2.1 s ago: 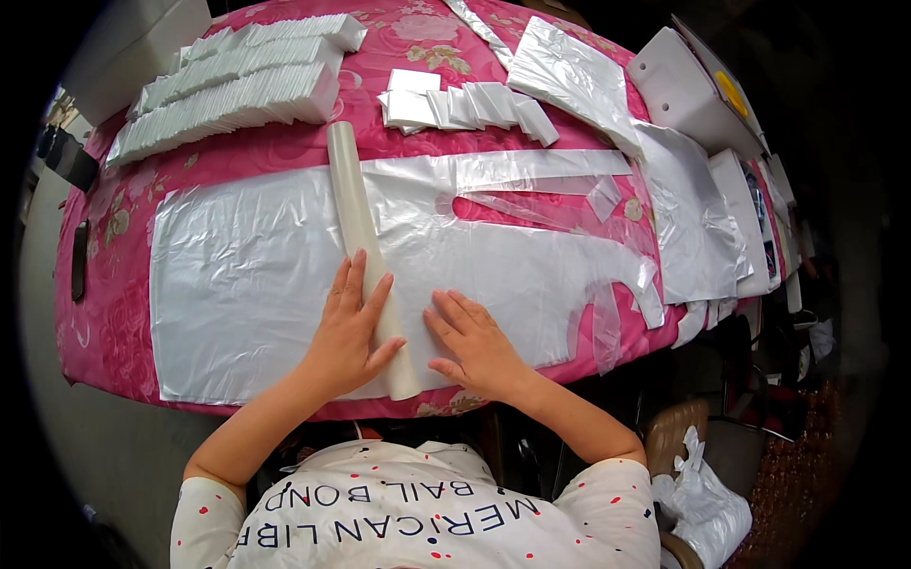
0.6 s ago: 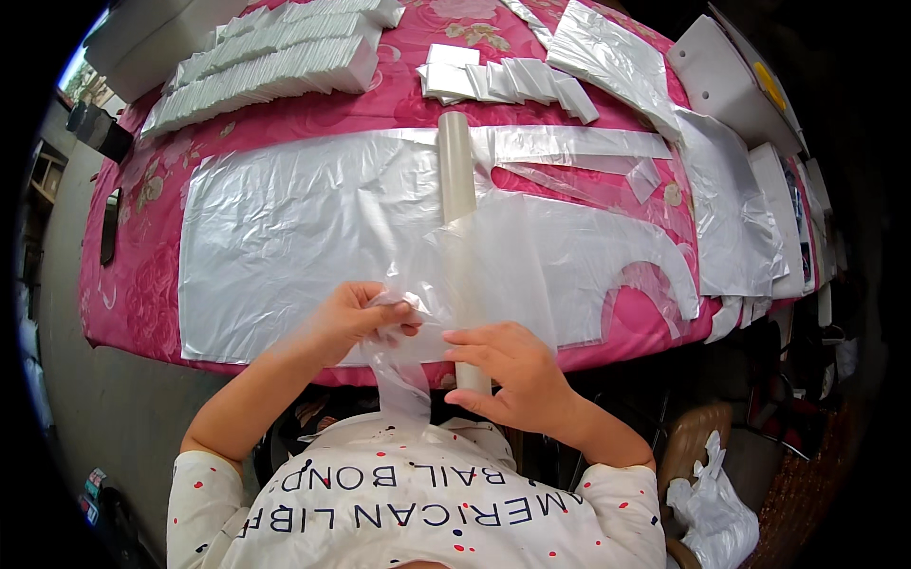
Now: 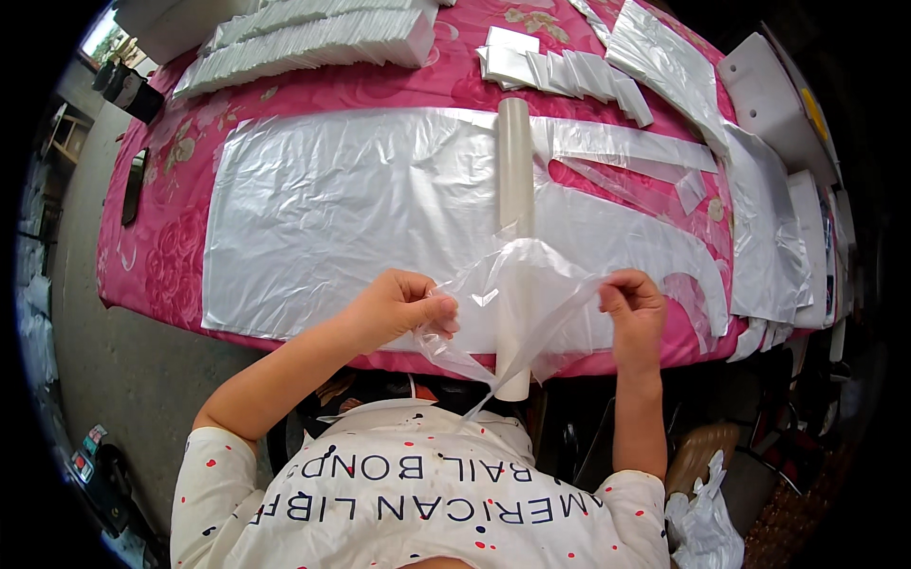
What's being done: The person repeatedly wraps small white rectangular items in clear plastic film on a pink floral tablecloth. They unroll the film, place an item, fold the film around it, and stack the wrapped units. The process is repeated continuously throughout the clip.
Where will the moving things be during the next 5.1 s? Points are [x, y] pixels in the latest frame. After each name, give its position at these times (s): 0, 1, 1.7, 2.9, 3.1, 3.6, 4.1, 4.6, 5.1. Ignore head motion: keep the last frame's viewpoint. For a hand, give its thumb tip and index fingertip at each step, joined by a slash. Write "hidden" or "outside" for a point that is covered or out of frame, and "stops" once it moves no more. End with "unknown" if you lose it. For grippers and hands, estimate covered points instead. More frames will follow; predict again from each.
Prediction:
cream plastic rolling tube: [514, 245] [513, 247] [514, 255] [517, 257] [517, 257] [517, 257] [506, 256] [291, 254] [238, 244]
thin translucent plastic apron: [455, 256] [392, 231] [396, 221] [404, 220] [383, 211] [378, 209] [358, 214] [294, 221] [263, 222]
left hand: [453, 302]/[449, 318] [231, 214]/[240, 199] [489, 288]/[492, 231] [486, 290]/[491, 235] [498, 290]/[504, 236] [499, 273]/[501, 219] [449, 106]/[472, 127] [177, 292]/[205, 268] [269, 354]/[218, 318]
right hand: [599, 290]/[605, 281] [500, 393]/[507, 398] [512, 374]/[527, 379] [738, 54]/[712, 18] [307, 47]/[302, 34] [268, 282]/[245, 213] [520, 311]/[511, 252] [304, 292]/[288, 260] [216, 253]/[209, 203]

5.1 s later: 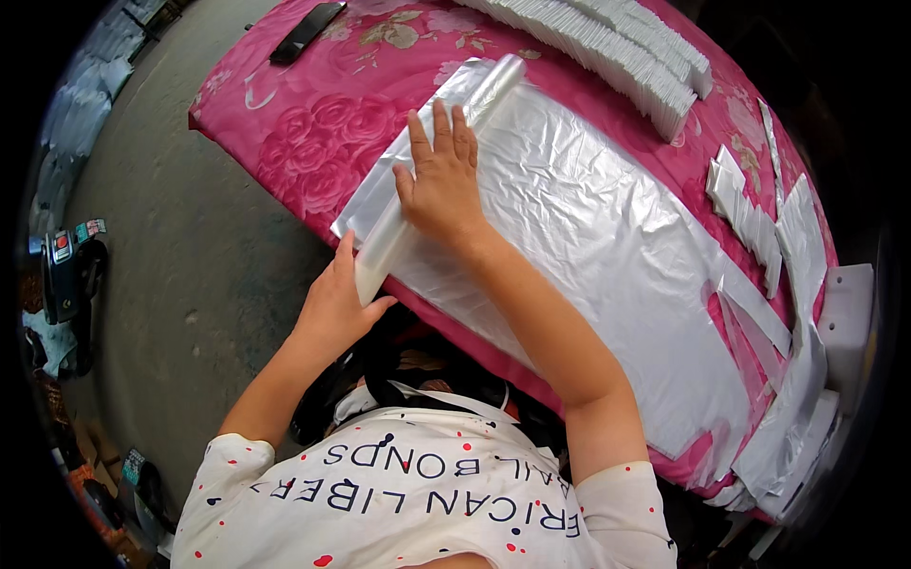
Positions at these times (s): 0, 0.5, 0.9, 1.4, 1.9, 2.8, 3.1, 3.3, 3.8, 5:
cream plastic rolling tube: [427, 174] [549, 206] [603, 216] [603, 229] [604, 233] [630, 231] [581, 265] [528, 313] [493, 333] [579, 326]
thin translucent plastic apron: [434, 159] [552, 179] [601, 181] [598, 197] [601, 198] [652, 198] [607, 231] [557, 291] [537, 307] [603, 296]
left hand: [387, 298]/[349, 229] [439, 378]/[479, 320] [513, 363]/[513, 329] [535, 369]/[535, 339] [554, 369]/[548, 339] [577, 296]/[564, 266] [530, 315]/[525, 300] [468, 366]/[467, 355] [438, 382]/[448, 380] [569, 339]/[612, 309]
right hand: [394, 165]/[420, 111] [587, 130]/[577, 110] [646, 162]/[629, 135] [636, 200]/[603, 167] [623, 212]/[595, 187] [638, 204]/[636, 197] [624, 223]/[621, 208] [697, 224]/[679, 216] [654, 252]/[645, 262] [684, 247]/[680, 253]

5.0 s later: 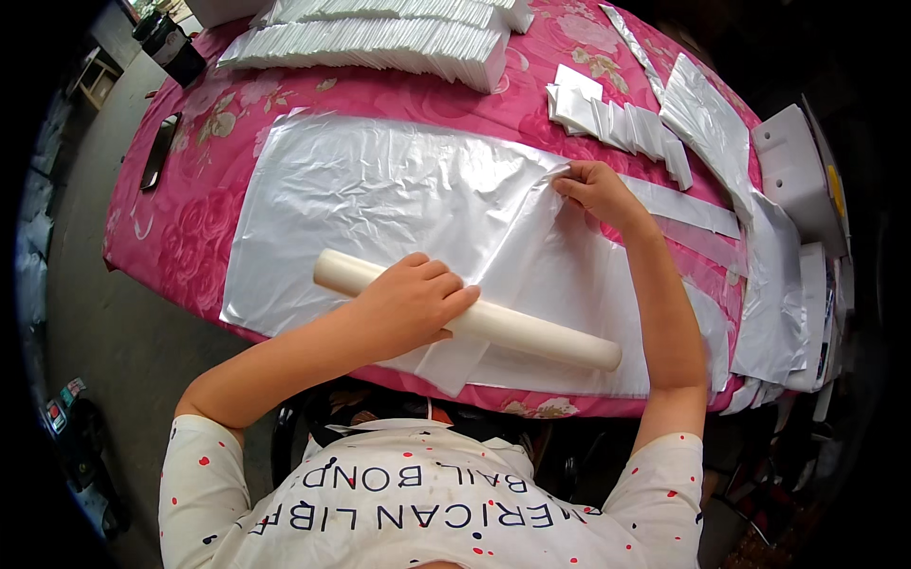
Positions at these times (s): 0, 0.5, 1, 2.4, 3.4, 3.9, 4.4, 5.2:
cream plastic rolling tube: [470, 314] [504, 287] [561, 271] [535, 178] stops
thin translucent plastic apron: [510, 270] [514, 261] [503, 272] [486, 364] [512, 254] [509, 261] [498, 306] [496, 308]
left hand: [454, 333]/[481, 287] [466, 419]/[498, 354] [470, 424]/[500, 360] [457, 397]/[491, 372] [497, 350]/[503, 283] [475, 312]/[487, 297] [469, 364]/[496, 336] [443, 352]/[490, 306]
right hand: [558, 188]/[559, 196] [563, 161]/[563, 159] [577, 306]/[579, 266] [516, 350]/[497, 320] [515, 295]/[523, 281] [526, 296]/[515, 262] [518, 328]/[501, 311] [536, 332]/[520, 311]

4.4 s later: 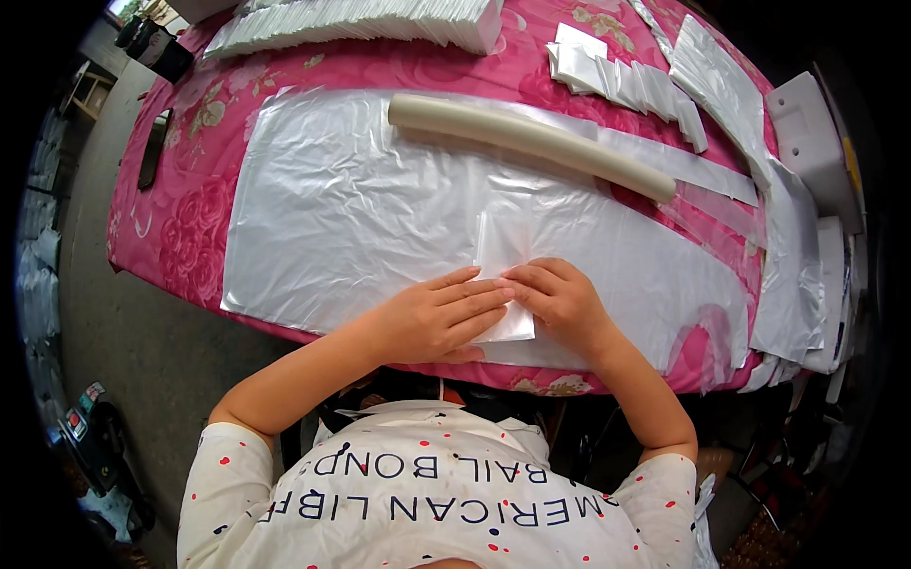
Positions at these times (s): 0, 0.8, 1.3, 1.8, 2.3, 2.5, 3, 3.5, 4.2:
thin translucent plastic apron: [504, 277] [501, 280] [507, 259] [509, 259] [510, 257] [507, 273] [507, 297] [505, 279] [504, 244]
left hand: [475, 340]/[503, 310] [447, 328]/[493, 277] [509, 256]/[548, 207] [515, 242]/[542, 189] [492, 273]/[528, 222] [475, 323]/[492, 306] [474, 356]/[484, 333] [470, 306]/[488, 269] [521, 290]/[511, 211]
right hand: [527, 299]/[507, 282] [546, 304]/[528, 282] [487, 349]/[475, 288] [475, 364]/[465, 296] [505, 357]/[489, 313] [525, 322]/[514, 290] [532, 311]/[511, 294] [529, 296]/[523, 285] [520, 243]/[534, 271]

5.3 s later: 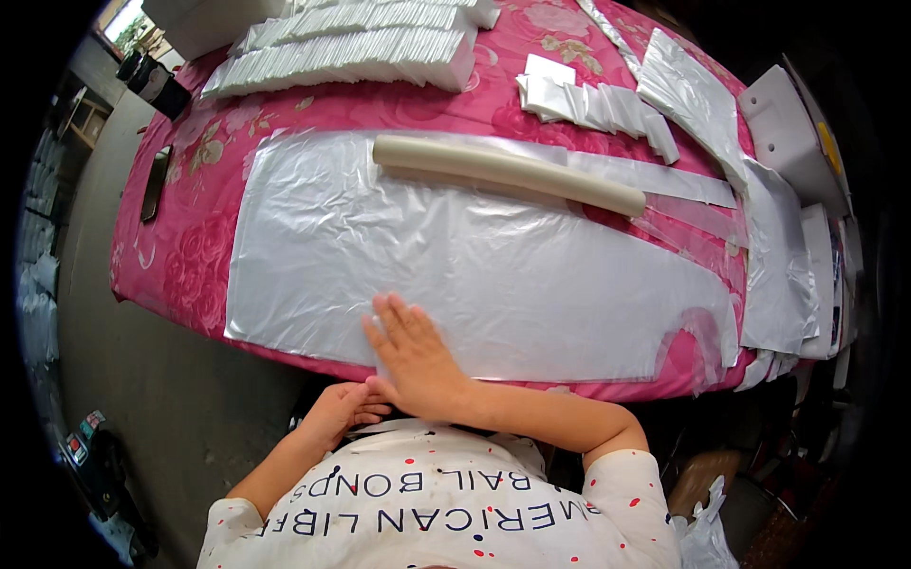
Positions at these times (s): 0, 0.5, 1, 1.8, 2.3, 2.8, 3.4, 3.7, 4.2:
bunch of folded white plastic packets: [601, 110] [601, 110] [592, 116] [562, 105] [561, 99] [503, 244] [505, 282] [507, 265] [515, 273]
left hand: [372, 386]/[386, 393] [394, 382]/[395, 359] [428, 224]/[432, 179] [569, 92]/[519, 84] [555, 97]/[516, 76] [512, 299]/[453, 163] [515, 331]/[491, 205] [516, 330]/[482, 194] [521, 318]/[475, 191]
right hand: [378, 370]/[371, 316] [461, 331]/[453, 324] [666, 143]/[675, 142] [570, 104]/[585, 113] [558, 103]/[581, 90] [491, 289]/[534, 183] [485, 309]/[545, 215] [491, 298]/[543, 207] [501, 295]/[535, 217]

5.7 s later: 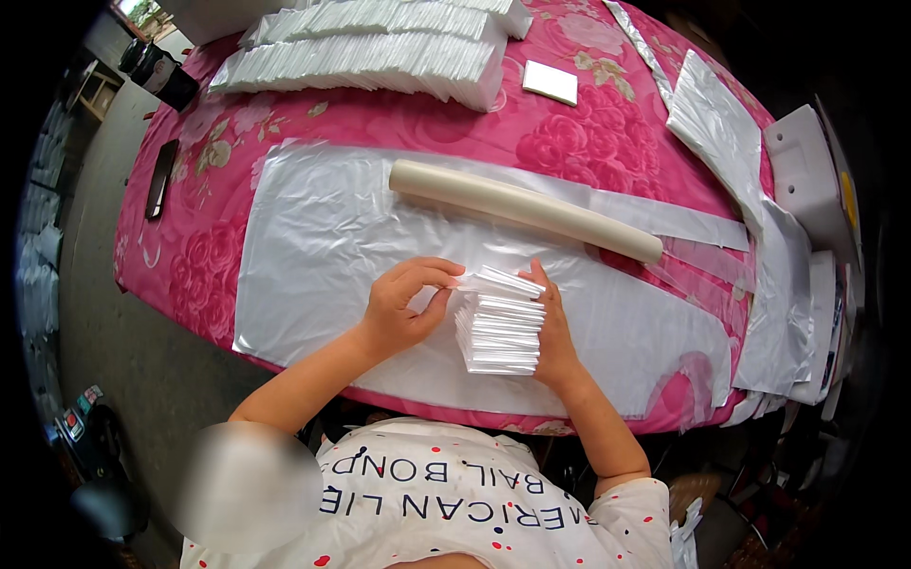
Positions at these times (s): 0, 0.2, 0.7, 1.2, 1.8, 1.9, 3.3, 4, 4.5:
bunch of folded white plastic packets: [503, 323] [503, 322] [506, 319] [507, 329] [517, 332] [512, 328] [505, 311] [522, 315] [518, 318]
single folded white plastic packet: [549, 83] [549, 83] [549, 83] [549, 83] [571, 88] [565, 100] hidden hidden hidden
left hand: [445, 292]/[453, 283] [461, 282]/[474, 276] [479, 401]/[482, 237] [503, 362]/[481, 258] [509, 366]/[494, 266] [507, 363]/[491, 262] [503, 354]/[475, 245] [511, 345]/[490, 246] [489, 384]/[521, 249]
right hand: [490, 338]/[534, 259] [490, 338]/[531, 260] [486, 343]/[528, 261] [590, 213]/[584, 182] [570, 92]/[580, 91] [574, 108]/[581, 100] [562, 356]/[533, 251] [490, 355]/[556, 265] [511, 345]/[578, 259]

